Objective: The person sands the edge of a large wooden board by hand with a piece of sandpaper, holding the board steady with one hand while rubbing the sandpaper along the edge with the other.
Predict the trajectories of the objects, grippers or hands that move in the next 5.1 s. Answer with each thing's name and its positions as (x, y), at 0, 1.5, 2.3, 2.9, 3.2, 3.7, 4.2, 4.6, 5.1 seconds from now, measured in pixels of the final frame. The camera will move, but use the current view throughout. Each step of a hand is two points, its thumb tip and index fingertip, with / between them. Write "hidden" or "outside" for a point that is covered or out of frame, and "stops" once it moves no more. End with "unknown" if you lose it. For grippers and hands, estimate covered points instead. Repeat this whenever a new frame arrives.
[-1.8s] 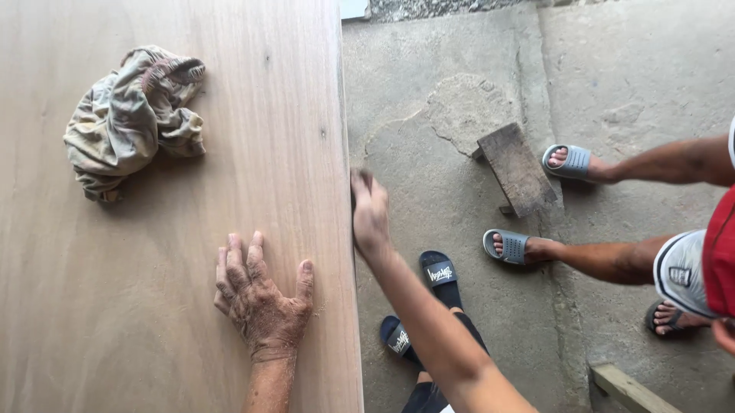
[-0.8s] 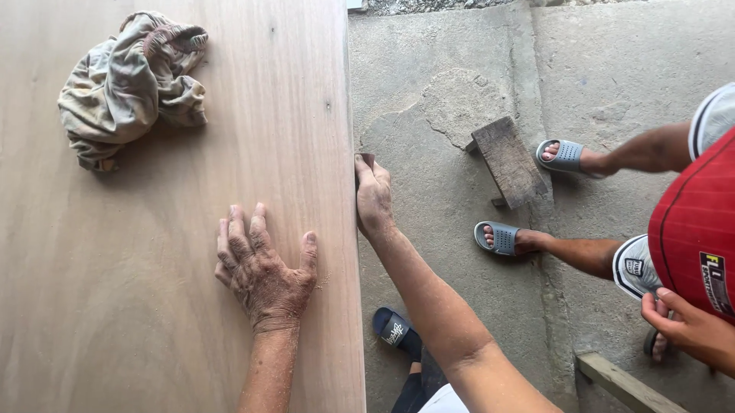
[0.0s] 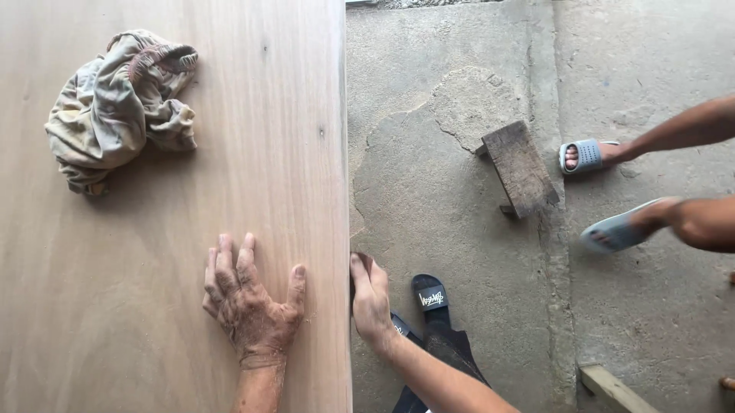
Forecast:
small folded piece of brown sandpaper: (361, 263) (352, 195) (358, 336) (356, 330) (355, 270) (358, 264) (351, 236) (349, 252) (347, 354)
left hand: (301, 268)/(247, 239) (316, 351)/(270, 319) (312, 331)/(263, 303) (310, 329)/(262, 303) (312, 331)/(264, 306) (313, 334)/(263, 309) (307, 340)/(257, 315) (305, 351)/(256, 326) (303, 358)/(252, 333)
right hand: (356, 242)/(338, 241) (351, 198)/(334, 204) (356, 321)/(341, 313) (356, 319)/(344, 316) (357, 272)/(345, 268) (357, 265)/(338, 275) (350, 241)/(332, 256) (347, 253)/(330, 259) (344, 345)/(328, 355)

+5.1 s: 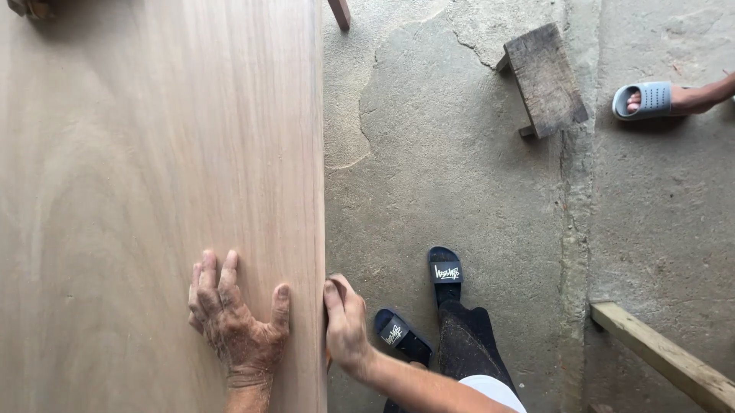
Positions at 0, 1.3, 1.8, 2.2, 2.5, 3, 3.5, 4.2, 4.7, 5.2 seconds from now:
small folded piece of brown sandpaper: (334, 288) (339, 278) (340, 277) (343, 243) (340, 329) (346, 348) (340, 338) outside (350, 409) outside
left hand: (286, 285)/(233, 257) (287, 275)/(233, 249) (288, 275)/(233, 248) (291, 273)/(234, 247) (290, 270)/(235, 243) (293, 272)/(236, 244) (289, 284)/(232, 257) (279, 285)/(230, 261) (302, 387)/(261, 355) (301, 381)/(258, 352)
right hand: (330, 277)/(315, 288) (336, 282)/(320, 277) (336, 282)/(321, 285) (339, 243)/(321, 246) (338, 319)/(322, 320) (343, 349)/(335, 332) (341, 342)/(327, 336) (332, 404)/(324, 400) (347, 394)/(333, 379) outside/(330, 406)

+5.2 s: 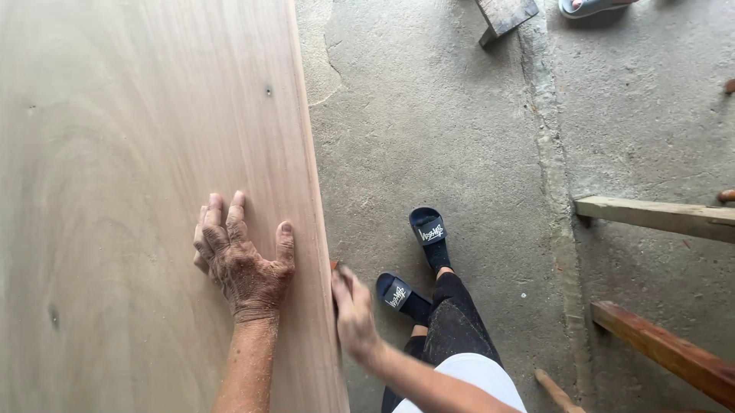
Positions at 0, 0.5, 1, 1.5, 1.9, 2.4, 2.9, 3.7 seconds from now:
small folded piece of brown sandpaper: (341, 275) (342, 289) (338, 253) (329, 201) (328, 212) (328, 233) (332, 295) (321, 245)
left hand: (286, 225)/(237, 197) (286, 225)/(238, 198) (285, 229)/(238, 201) (286, 232)/(238, 203) (284, 227)/(235, 201) (282, 231)/(235, 206) (277, 233)/(229, 207) (292, 274)/(246, 244)
right hand: (337, 268)/(322, 266) (342, 289)/(337, 277) (337, 252)/(319, 258) (332, 209)/(321, 207) (325, 217)/(313, 218) (325, 231)/(310, 237) (326, 281)/(314, 289) (323, 254)/(311, 268)

